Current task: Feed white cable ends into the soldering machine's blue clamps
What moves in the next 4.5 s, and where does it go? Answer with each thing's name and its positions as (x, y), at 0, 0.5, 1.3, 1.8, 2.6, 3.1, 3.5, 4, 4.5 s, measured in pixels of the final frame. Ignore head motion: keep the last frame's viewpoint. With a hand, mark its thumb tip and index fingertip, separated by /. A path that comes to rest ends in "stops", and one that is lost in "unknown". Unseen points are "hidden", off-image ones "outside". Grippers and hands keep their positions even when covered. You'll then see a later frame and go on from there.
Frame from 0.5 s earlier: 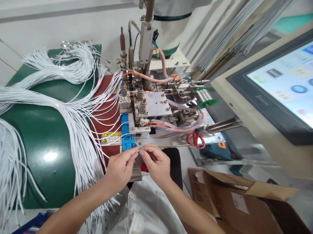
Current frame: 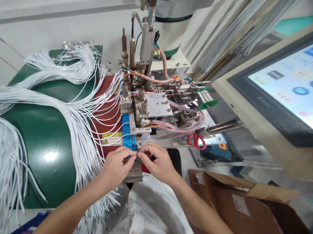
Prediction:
white cable: (134, 154) (135, 152) (130, 148) (128, 148) (124, 136) stops
white cable: hidden hidden hidden hidden hidden (131, 165) (138, 156) (135, 155) (134, 153)
left hand: (133, 156)/(137, 157) (133, 155)/(136, 154) (124, 150)/(129, 149) (123, 147)/(128, 148) (118, 161)/(125, 156) (127, 165)/(129, 165) (136, 160)/(141, 156) (134, 155)/(140, 156) (134, 154)/(136, 155)
right hand: (141, 152)/(141, 157) (140, 151)/(138, 156) (141, 147)/(140, 151) (140, 145)/(139, 151) (154, 138)/(150, 146) (153, 150)/(145, 153) (143, 154)/(141, 158) (142, 153)/(139, 155) (140, 152)/(138, 155)

